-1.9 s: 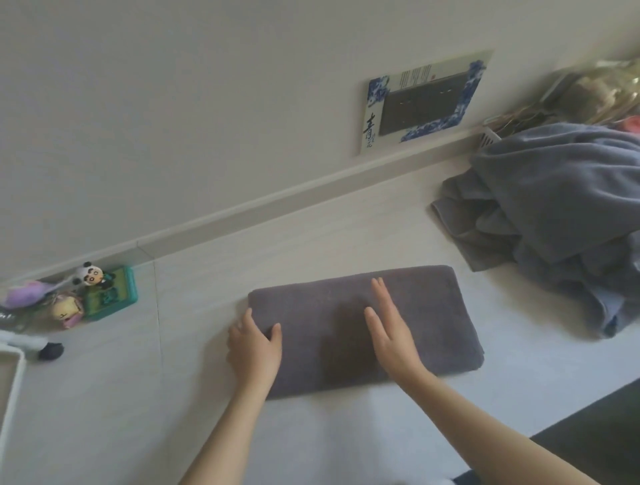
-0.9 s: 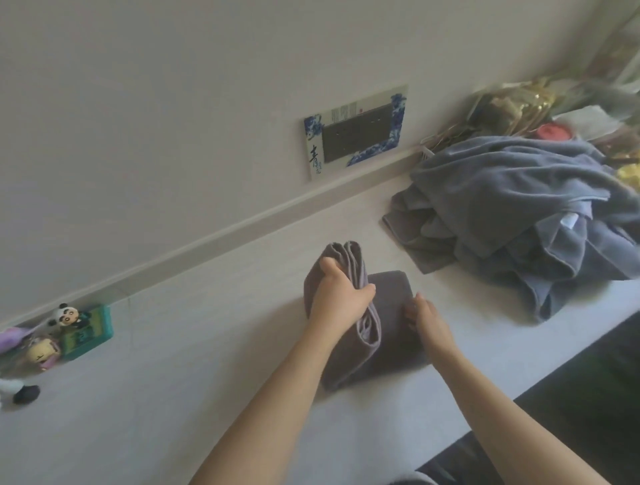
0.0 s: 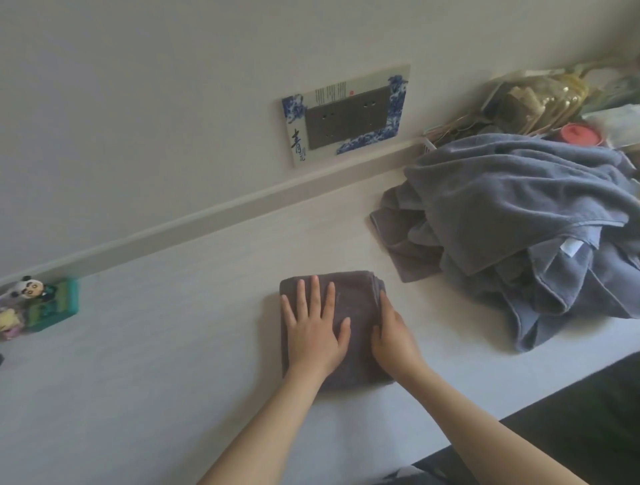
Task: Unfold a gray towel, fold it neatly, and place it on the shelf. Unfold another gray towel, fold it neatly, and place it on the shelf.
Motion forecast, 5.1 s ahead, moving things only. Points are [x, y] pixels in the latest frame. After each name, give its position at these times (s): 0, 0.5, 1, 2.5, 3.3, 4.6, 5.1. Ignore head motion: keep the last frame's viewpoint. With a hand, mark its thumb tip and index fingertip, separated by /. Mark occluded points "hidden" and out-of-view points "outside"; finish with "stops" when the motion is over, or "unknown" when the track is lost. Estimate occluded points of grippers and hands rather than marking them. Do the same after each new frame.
gray towel: [336, 331] [336, 331] [238, 367] outside outside stops
left hand: [345, 322]/[327, 291] [308, 322]/[290, 298] [198, 383]/[209, 382] outside outside [468, 212]/[435, 215] [452, 213]/[446, 222]
right hand: [378, 324]/[382, 286] [373, 328]/[390, 308] [251, 357]/[261, 362] outside outside [613, 207]/[612, 200] [603, 200]/[595, 199]

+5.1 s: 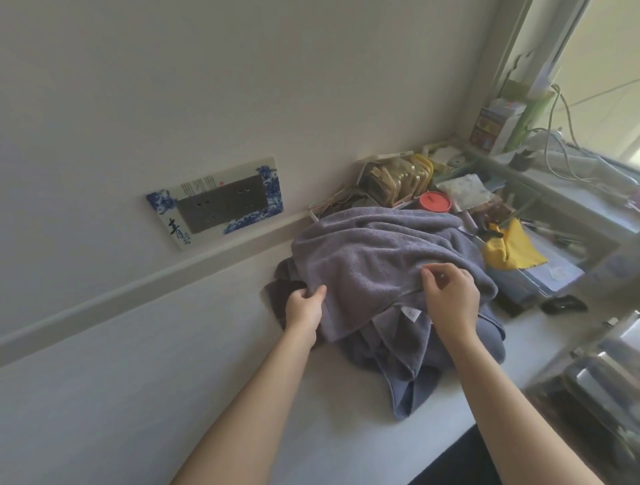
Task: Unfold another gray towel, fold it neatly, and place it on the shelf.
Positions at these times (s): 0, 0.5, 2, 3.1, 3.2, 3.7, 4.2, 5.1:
gray towel: [385, 270] [349, 295] [106, 457] [134, 451] [130, 451] [97, 462] [105, 461] outside
left hand: [323, 285]/[323, 292] [164, 319]/[177, 328] outside [3, 462]/[5, 456] outside outside outside outside
right hand: [427, 268]/[424, 266] [302, 301]/[303, 295] outside [53, 439]/[67, 411] [51, 441]/[66, 413] [26, 458]/[37, 432] [43, 464]/[88, 424] outside/[175, 465]

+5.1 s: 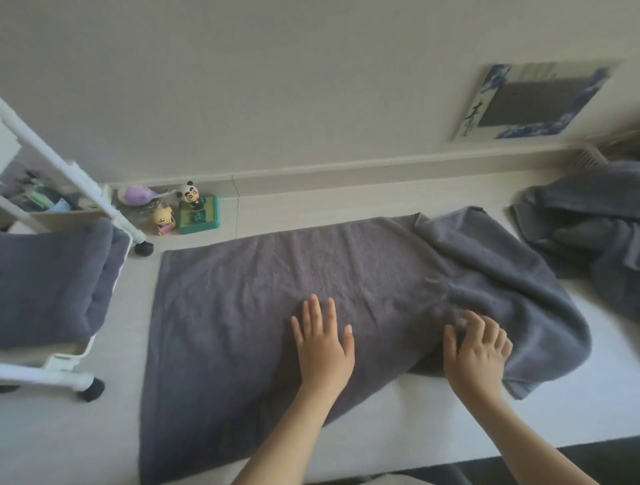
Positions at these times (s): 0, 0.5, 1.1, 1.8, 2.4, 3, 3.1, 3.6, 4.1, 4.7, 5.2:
gray towel: [360, 315] [363, 320] [363, 330] [360, 319] [351, 323] [368, 311] [376, 307] [453, 322] outside outside [416, 314]
left hand: [347, 331]/[329, 313] [357, 315]/[333, 287] [373, 327]/[350, 307] [401, 295]/[375, 272] [374, 239]/[359, 225] [493, 323]/[489, 298] [499, 330]/[494, 303] [542, 260]/[520, 277] outside outside [590, 214]/[579, 208]
right hand: [450, 325]/[459, 317] [479, 350]/[473, 362] [444, 325]/[446, 309] [519, 270]/[532, 273] [404, 313]/[402, 316] [522, 348]/[534, 355] [523, 353]/[525, 360] [607, 345]/[592, 343] outside outside outside

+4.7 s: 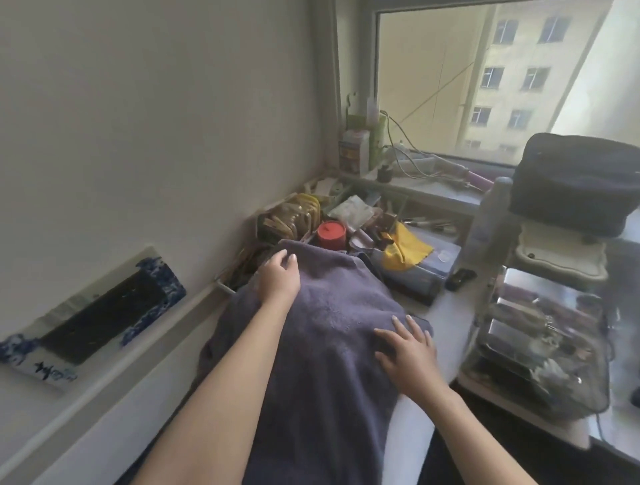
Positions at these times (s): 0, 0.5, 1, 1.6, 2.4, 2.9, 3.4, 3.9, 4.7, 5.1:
gray towel: [315, 385] [302, 421] [302, 421] [302, 421] [302, 421] [302, 421] [323, 351] [337, 351] outside outside
left hand: [290, 254]/[285, 251] [190, 416]/[194, 399] outside outside outside [246, 358]/[242, 348] [344, 248]/[339, 244] [351, 248]/[346, 252] outside outside
right hand: [374, 345]/[372, 319] [266, 416]/[260, 394] outside outside outside [338, 329]/[333, 317] [378, 285]/[377, 284] [385, 271]/[390, 280] outside unknown

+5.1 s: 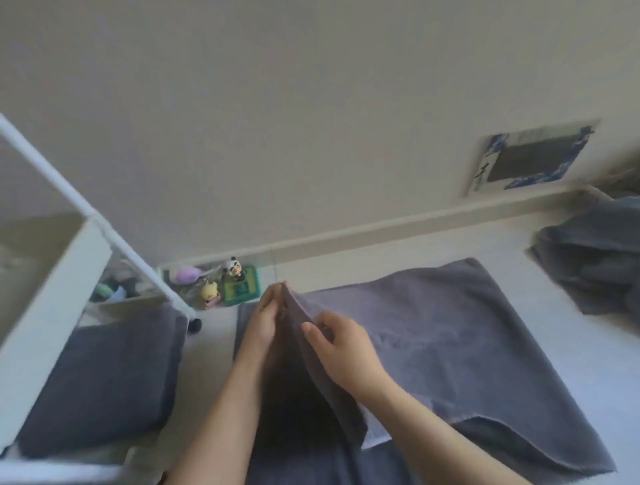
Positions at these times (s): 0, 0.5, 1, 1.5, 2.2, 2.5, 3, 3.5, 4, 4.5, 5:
gray towel: [425, 375] [385, 392] [380, 396] [376, 399] [380, 370] [383, 372] [382, 370] [379, 364] [383, 370] [383, 374] [386, 375]
left hand: [287, 284]/[296, 286] [276, 412]/[265, 431] [235, 451]/[231, 471] [237, 449]/[228, 472] [271, 414]/[279, 416] [265, 414]/[270, 416] [272, 418]/[272, 414] [264, 429]/[263, 439] [254, 448]/[257, 462] [250, 451]/[251, 458] [254, 456]/[226, 443]
right hand: [305, 320]/[313, 340] [305, 385]/[297, 381] [362, 388]/[367, 362] [415, 427]/[440, 403] [489, 414]/[487, 411] [493, 389]/[510, 382] [518, 368]/[534, 365] [510, 360]/[520, 353] [551, 395]/[538, 353] [542, 414]/[527, 376] [531, 421]/[527, 387]

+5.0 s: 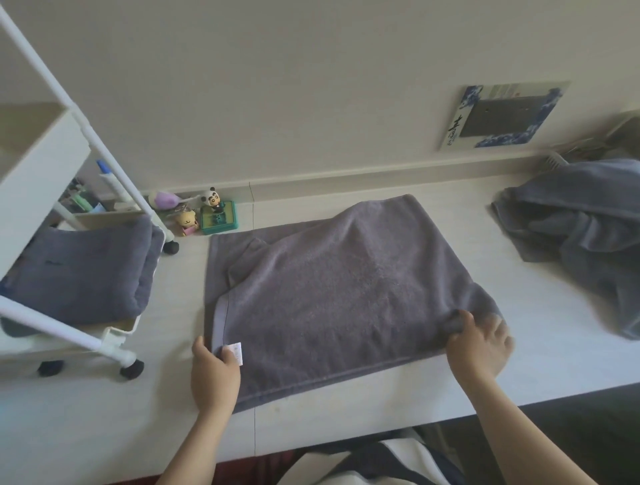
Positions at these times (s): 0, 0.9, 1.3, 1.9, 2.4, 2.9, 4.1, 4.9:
gray towel: [345, 295] [340, 299] [341, 298] [342, 285] [346, 304] [346, 304] [328, 299] [341, 296]
left hand: [222, 349]/[197, 339] [262, 333]/[254, 324] [244, 245]/[239, 245] [225, 228]/[223, 235] [286, 270]/[275, 255] [317, 254]/[302, 238] [310, 239]/[303, 231] [344, 257]/[331, 239]
right hand: [461, 334]/[463, 309] [372, 312]/[379, 294] [351, 272]/[362, 265] [356, 279]/[366, 264] [344, 277]/[360, 270] [392, 267]/[404, 256] [336, 292]/[346, 283] [439, 221]/[449, 231]

